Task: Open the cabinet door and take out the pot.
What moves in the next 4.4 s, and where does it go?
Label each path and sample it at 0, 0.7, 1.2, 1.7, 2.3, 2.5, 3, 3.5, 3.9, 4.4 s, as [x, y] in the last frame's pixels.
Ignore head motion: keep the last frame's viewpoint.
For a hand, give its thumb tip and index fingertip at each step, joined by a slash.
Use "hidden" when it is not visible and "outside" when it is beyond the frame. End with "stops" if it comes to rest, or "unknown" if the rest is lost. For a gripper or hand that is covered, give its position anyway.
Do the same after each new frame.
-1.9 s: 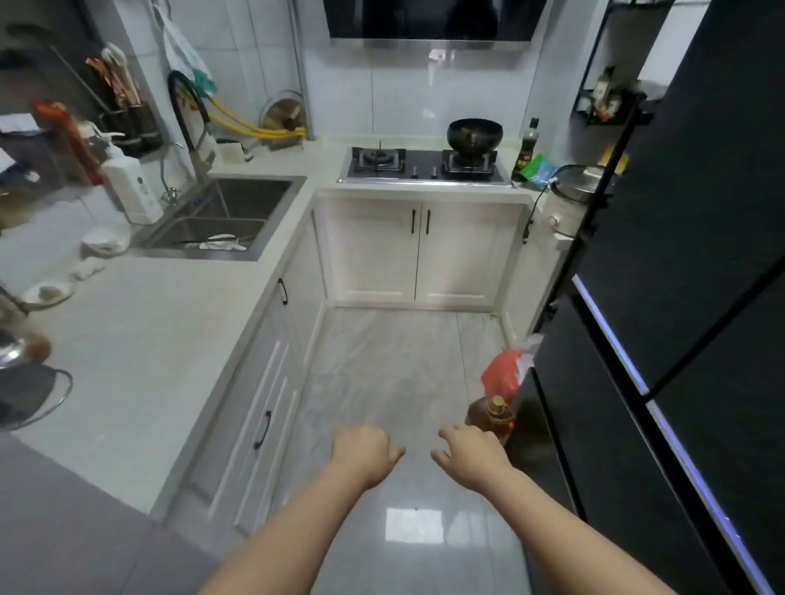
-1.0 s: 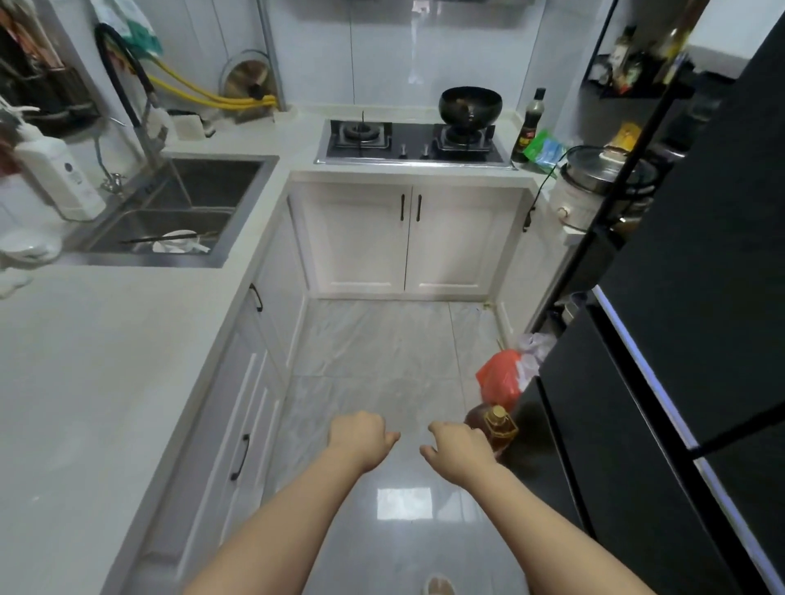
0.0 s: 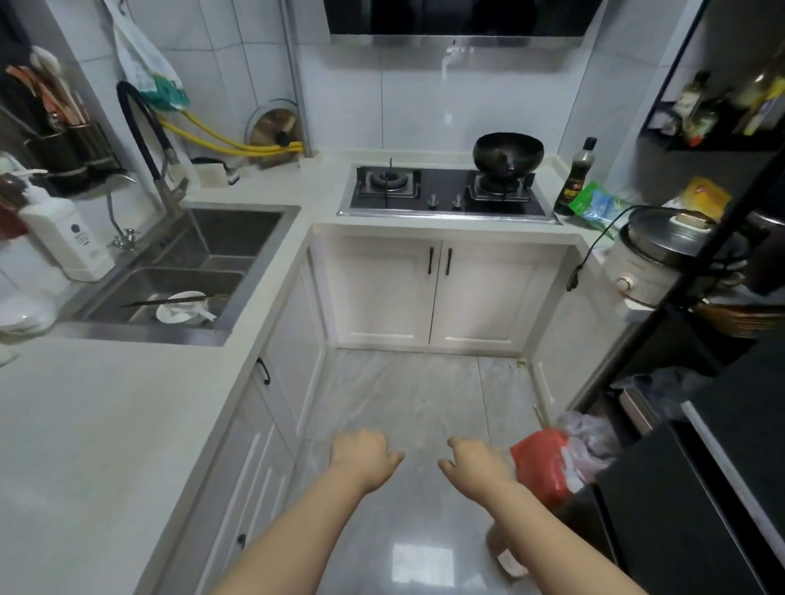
left hand: [399, 446]/[375, 448] [410, 363]/[389, 371] [436, 345]/[418, 353] [434, 310]/[417, 319] [425, 270]/[411, 278] [432, 263]/[419, 270] [440, 249]/[429, 253] [431, 261]/[424, 252] [427, 267]/[428, 258] [422, 275]/[427, 265]
right hand: [445, 456]/[453, 446] [439, 375]/[447, 368] [463, 349]/[468, 348] [459, 315]/[466, 315] [445, 277]/[452, 278] [449, 268]/[455, 270] [449, 251]/[452, 254] [441, 257]/[439, 250] [438, 267]/[433, 257] [435, 269]/[433, 263]

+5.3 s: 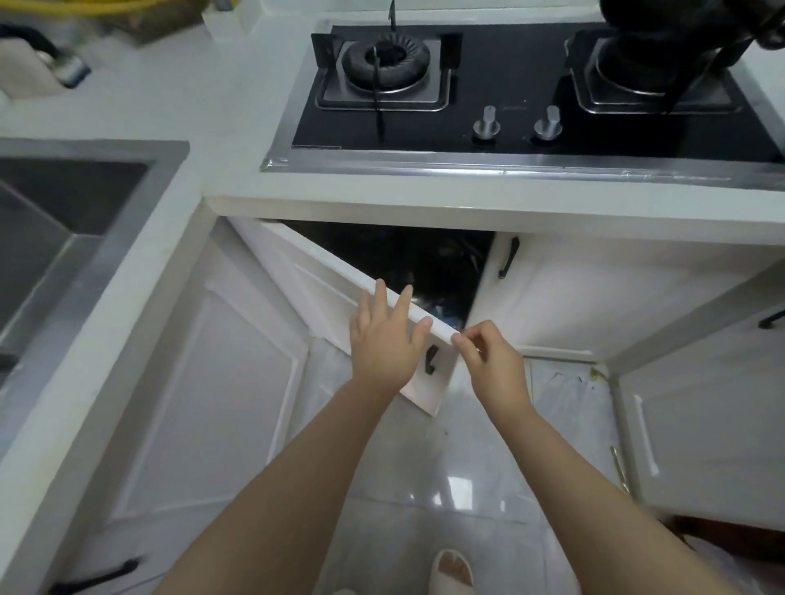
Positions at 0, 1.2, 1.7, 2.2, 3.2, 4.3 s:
white cabinet door with black handle: [343, 304] [263, 332] [250, 338] [240, 343] [240, 334] [325, 322]
left hand: [426, 315]/[407, 284] [251, 420]/[258, 380] [191, 432]/[204, 385] [173, 436]/[187, 388] [188, 422]/[190, 393] [389, 381]/[378, 374]
right hand: [457, 333]/[463, 344] [231, 475]/[245, 436] [147, 485]/[190, 435] [118, 486]/[176, 442] [168, 467]/[210, 437] [415, 375]/[422, 356]

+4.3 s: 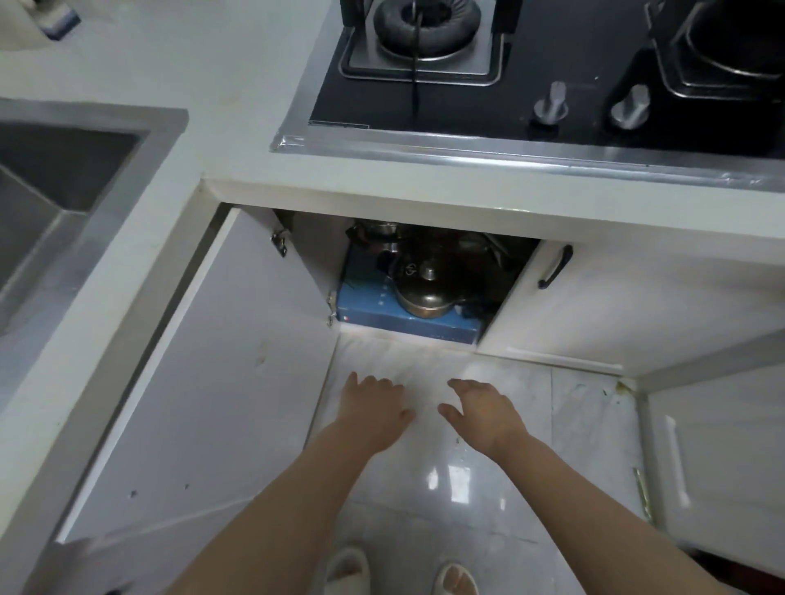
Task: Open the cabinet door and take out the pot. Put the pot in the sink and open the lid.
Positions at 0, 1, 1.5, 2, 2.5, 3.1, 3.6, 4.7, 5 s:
steel pot with two black handles: [426, 291] [426, 291] [426, 291] [424, 296] [424, 295] [411, 312] [404, 327] [177, 336] outside
brown glass pot lid with steel knob: [427, 274] [427, 274] [427, 274] [425, 284] [426, 282] [412, 300] [403, 311] [120, 276] hidden
left hand: [411, 405]/[396, 393] [411, 325]/[400, 307] [410, 309]/[392, 292] [410, 286]/[394, 277] [410, 280]/[396, 274] [398, 299]/[381, 293] [388, 314]/[374, 307] [53, 303]/[40, 293] outside
right hand: [441, 401]/[448, 377] [424, 331]/[440, 324] [429, 314]/[450, 306] [431, 301]/[455, 295] [432, 294]/[458, 292] [421, 315]/[443, 304] [418, 325]/[436, 312] [216, 330]/[318, 264] unknown

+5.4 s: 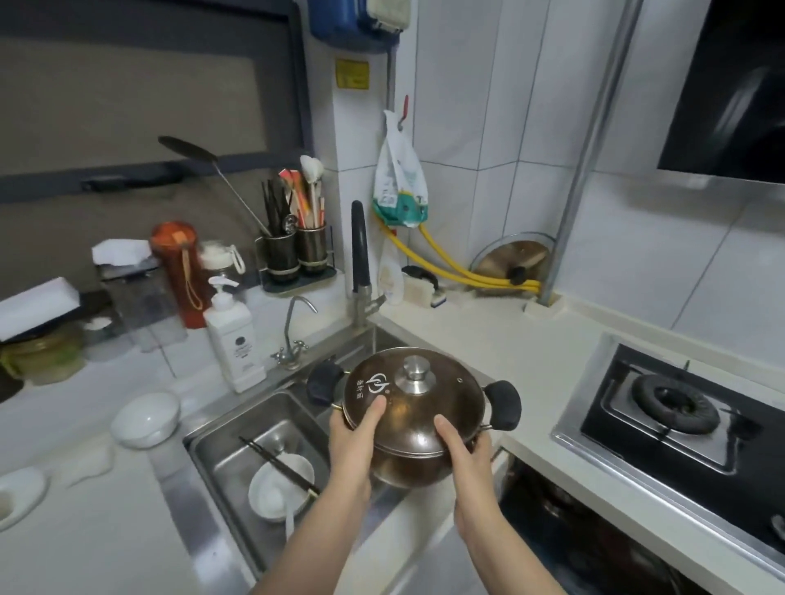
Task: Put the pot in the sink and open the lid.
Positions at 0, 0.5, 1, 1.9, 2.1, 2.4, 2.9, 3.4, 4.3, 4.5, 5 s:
steel pot with two black handles: [413, 427] [401, 382] [384, 381] [382, 405] stops
brown glass pot lid with steel knob: [415, 396] [398, 362] [382, 365] [380, 392] [381, 393] [382, 402] [382, 402] [380, 394] [377, 375] [385, 358] [444, 338]
left hand: [387, 399]/[363, 394] [379, 368]/[360, 371] [365, 370]/[345, 378] [365, 394]/[351, 403] [365, 394]/[351, 403] [366, 408]/[351, 416] [369, 415]/[357, 410] [369, 395]/[362, 382] [370, 367]/[373, 360] [380, 350]/[383, 344] [437, 332]/[435, 327]
right hand: [434, 418]/[462, 404] [417, 374]/[432, 366] [398, 371]/[414, 370] [389, 394]/[405, 400] [391, 394]/[406, 400] [390, 410]/[407, 413] [390, 414]/[403, 416] [376, 394]/[368, 376] [373, 369]/[369, 359] [380, 353]/[379, 342] [437, 327]/[434, 320]

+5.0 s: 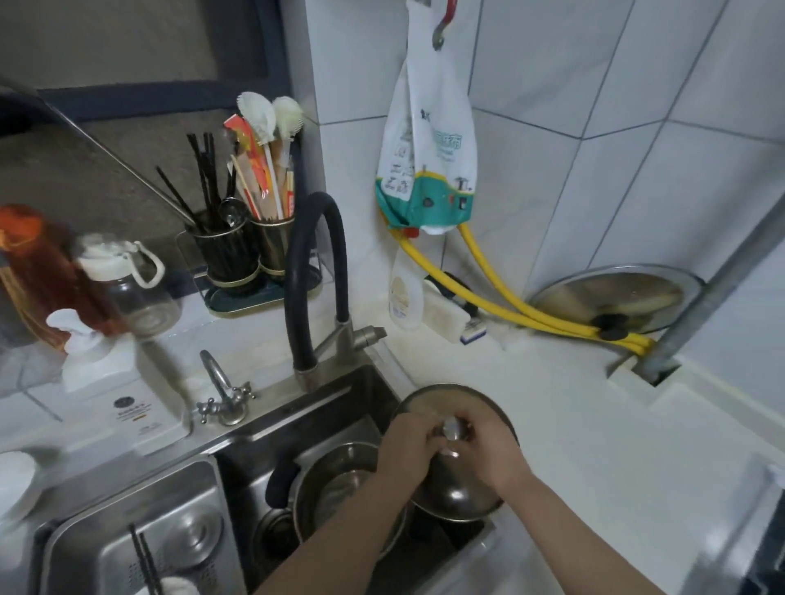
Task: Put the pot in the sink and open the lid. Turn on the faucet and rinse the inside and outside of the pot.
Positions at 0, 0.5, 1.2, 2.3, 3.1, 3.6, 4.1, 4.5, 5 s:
steel pot with two black handles: [347, 503] [347, 503] [347, 503] [353, 501] [362, 513] [352, 512] [323, 483] [331, 460] [330, 458]
brown glass pot lid with steel knob: [455, 449] [479, 446] [488, 425] stops
left hand: [444, 434]/[446, 417] [481, 426]/[487, 428] [451, 432]/[453, 409] [311, 503]/[292, 478] [299, 480]/[281, 469] [318, 449]/[308, 465] [303, 406]/[285, 420] [307, 382]/[289, 399] [297, 382]/[279, 400]
right hand: [446, 429]/[445, 410] [479, 430]/[479, 421] [491, 411]/[489, 411] [373, 362]/[366, 336] [388, 370]/[370, 340] stops

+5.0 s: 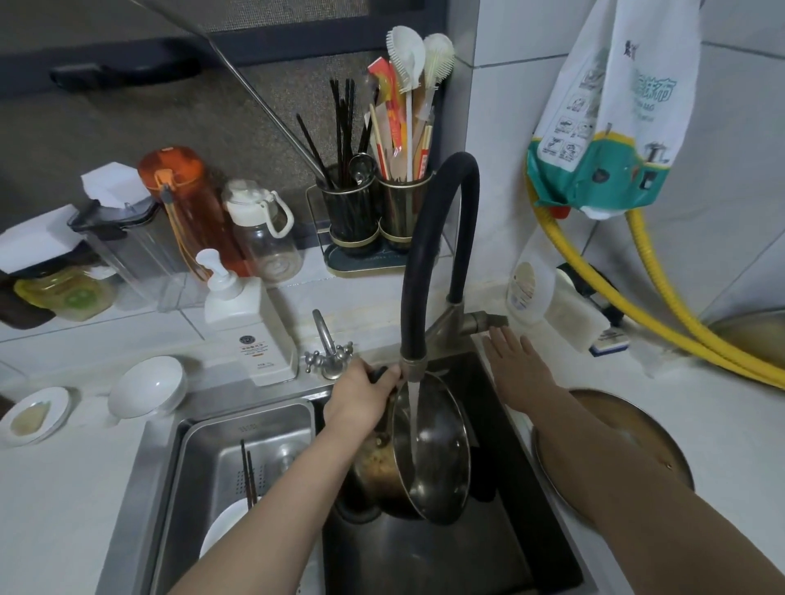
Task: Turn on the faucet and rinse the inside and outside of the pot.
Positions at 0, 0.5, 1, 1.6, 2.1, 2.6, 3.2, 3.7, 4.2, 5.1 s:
steel pot with two black handles: [417, 448] [400, 463] [393, 482] [392, 445] [460, 468] [395, 468] [355, 443] [377, 438] [431, 469] [397, 497]
left hand: [397, 362]/[377, 375] [344, 379]/[340, 406] [304, 437]/[305, 456] [298, 438]/[311, 436] [377, 450]/[383, 454] [333, 381]/[318, 405] [281, 453]/[263, 433] [296, 497]/[274, 477] [347, 494]/[346, 467] [367, 403]/[359, 364]
right hand: [497, 374]/[484, 327] [469, 462]/[482, 433] [477, 445]/[496, 419] [477, 405]/[486, 378] [551, 388]/[559, 370] [500, 483]/[503, 464] [434, 460]/[454, 439] [460, 426]/[473, 399] [506, 415]/[523, 385] [485, 508]/[485, 516]

